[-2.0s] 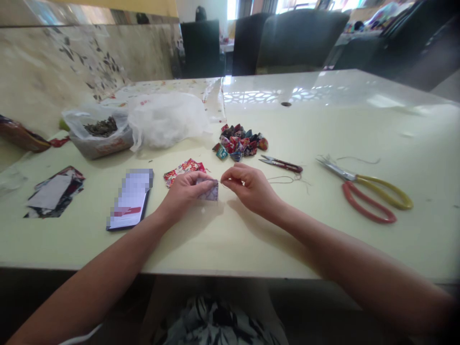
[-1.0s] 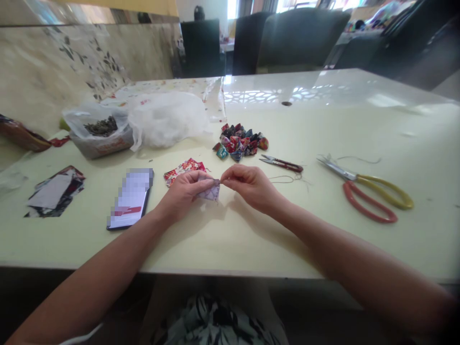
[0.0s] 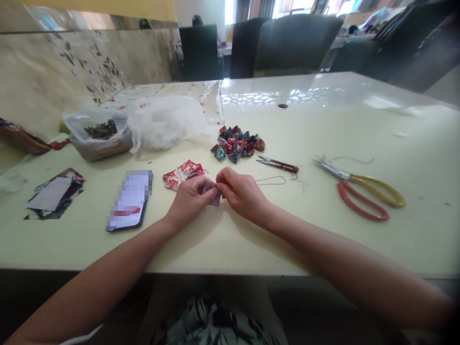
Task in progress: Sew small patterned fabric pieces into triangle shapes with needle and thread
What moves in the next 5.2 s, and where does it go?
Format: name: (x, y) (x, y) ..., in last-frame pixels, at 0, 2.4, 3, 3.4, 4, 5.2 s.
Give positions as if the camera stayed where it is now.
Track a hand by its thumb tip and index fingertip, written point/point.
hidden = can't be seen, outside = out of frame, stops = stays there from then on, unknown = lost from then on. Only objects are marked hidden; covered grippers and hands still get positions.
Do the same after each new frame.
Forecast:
small purple patterned fabric piece: (213, 196) (193, 178) (208, 188) (209, 193) (212, 190) (211, 190)
sewing needle with dark thread: (216, 185) hidden (216, 186) (239, 162) (219, 182) (220, 181)
left hand: (220, 189)/(218, 191) (196, 169)/(193, 171) (212, 180)/(208, 181) (215, 183)/(209, 185) (221, 185)/(217, 188) (223, 199)/(212, 203)

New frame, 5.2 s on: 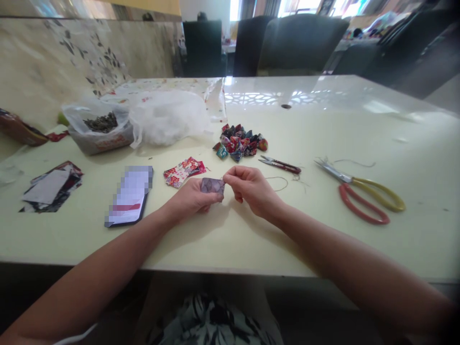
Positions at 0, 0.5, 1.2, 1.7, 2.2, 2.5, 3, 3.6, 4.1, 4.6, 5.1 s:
left hand: (225, 197)/(213, 201) (228, 194)/(217, 200) (219, 180)/(216, 180) (214, 177)/(211, 179) (215, 177)/(213, 178) (215, 177)/(213, 179) (215, 176)/(213, 178) (215, 177)/(213, 178) (217, 180)/(214, 179) stops
right hand: (221, 177)/(226, 185) (220, 178)/(229, 187) (218, 183)/(223, 189) (228, 174)/(231, 180) (227, 178)/(230, 184) (227, 180)/(229, 187) (230, 179)/(231, 186) (230, 179)/(231, 186) (230, 181)/(231, 187) (228, 179)/(230, 186) (226, 179)/(223, 184)

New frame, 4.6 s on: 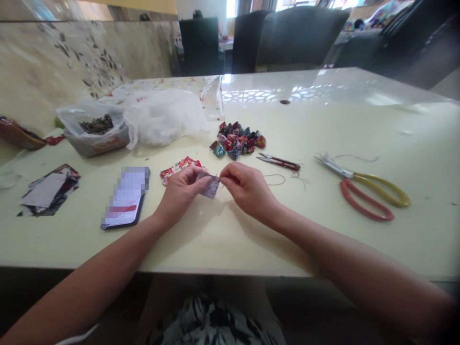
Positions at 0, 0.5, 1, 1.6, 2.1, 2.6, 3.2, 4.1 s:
small purple patterned fabric piece: (210, 187) (208, 187) (207, 186) (208, 188) (211, 192) (212, 195) (201, 184) (197, 183)
sewing needle with dark thread: (218, 178) (216, 177) (213, 176) (214, 177) (214, 181) (213, 182) (321, 114) (370, 124)
left hand: (214, 178)/(210, 177) (213, 178)/(212, 180) (210, 176)/(211, 177) (212, 178)/(212, 180) (218, 184)/(215, 186) (217, 191)/(212, 195) (206, 176)/(201, 179) (203, 176)/(198, 179)
right hand: (224, 178)/(225, 185) (222, 178)/(218, 183) (220, 177)/(213, 180) (218, 179)/(215, 181) (219, 183)/(218, 184) (219, 182)/(220, 191) (352, 99)/(365, 96) (394, 111)/(397, 107)

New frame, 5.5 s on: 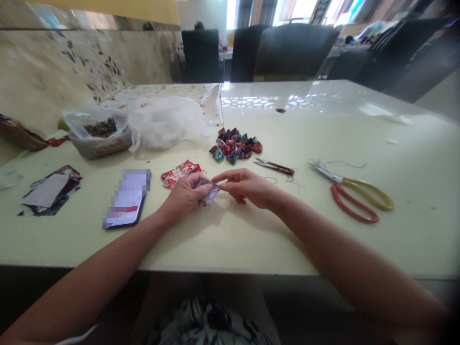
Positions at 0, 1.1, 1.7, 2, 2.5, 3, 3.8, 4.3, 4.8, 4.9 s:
small purple patterned fabric piece: (209, 194) (214, 205) (214, 204) (214, 205) (212, 200) (211, 197) (209, 196) (209, 199) (207, 193) (208, 192)
sewing needle with dark thread: (218, 185) (235, 164) (221, 196) (226, 184) (219, 190) (217, 189) (216, 187) (220, 181) (215, 185) (216, 186)
left hand: (217, 185)/(213, 188) (224, 201)/(218, 204) (225, 201)/(217, 204) (225, 202)/(217, 204) (222, 197)/(216, 202) (221, 194)/(216, 199) (220, 193)/(213, 197) (221, 196)/(215, 199) (216, 186)/(209, 189) (216, 185)/(209, 188)
right hand: (221, 185)/(216, 186) (237, 166)/(234, 166) (225, 195)/(225, 200) (228, 184)/(229, 188) (225, 191)/(224, 194) (221, 188)/(219, 192) (220, 187)/(217, 191) (227, 182)/(224, 184) (217, 184)/(222, 190) (218, 186)/(219, 191)

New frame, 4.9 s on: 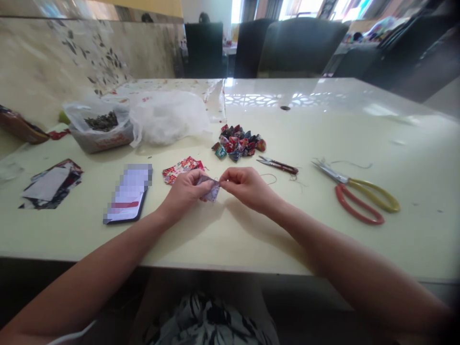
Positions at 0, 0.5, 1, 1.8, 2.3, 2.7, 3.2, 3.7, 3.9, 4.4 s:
small purple patterned fabric piece: (210, 189) (206, 186) (204, 189) hidden hidden (15, 206) (207, 183) (216, 178) stops
sewing needle with dark thread: (218, 183) (217, 180) (216, 177) (265, 146) (271, 146) (308, 120) (227, 167) (229, 163) (229, 169) (223, 174)
right hand: (220, 183)/(222, 188) (219, 180)/(221, 185) (222, 174)/(216, 170) (263, 150)/(263, 152) (272, 143)/(276, 144) (319, 115)/(326, 115) (226, 170)/(230, 171) (230, 164)/(232, 169) (233, 166)/(237, 172) (225, 175)/(227, 180)

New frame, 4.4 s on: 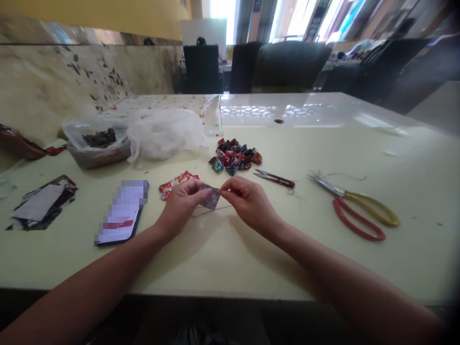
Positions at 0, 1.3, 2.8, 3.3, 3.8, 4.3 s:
small purple patterned fabric piece: (211, 196) (211, 199) (212, 200) (214, 205) (211, 205) (210, 204)
right hand: (222, 192)/(223, 198) (224, 194)/(225, 201) (218, 193)/(216, 195) (218, 198)/(218, 199) stops

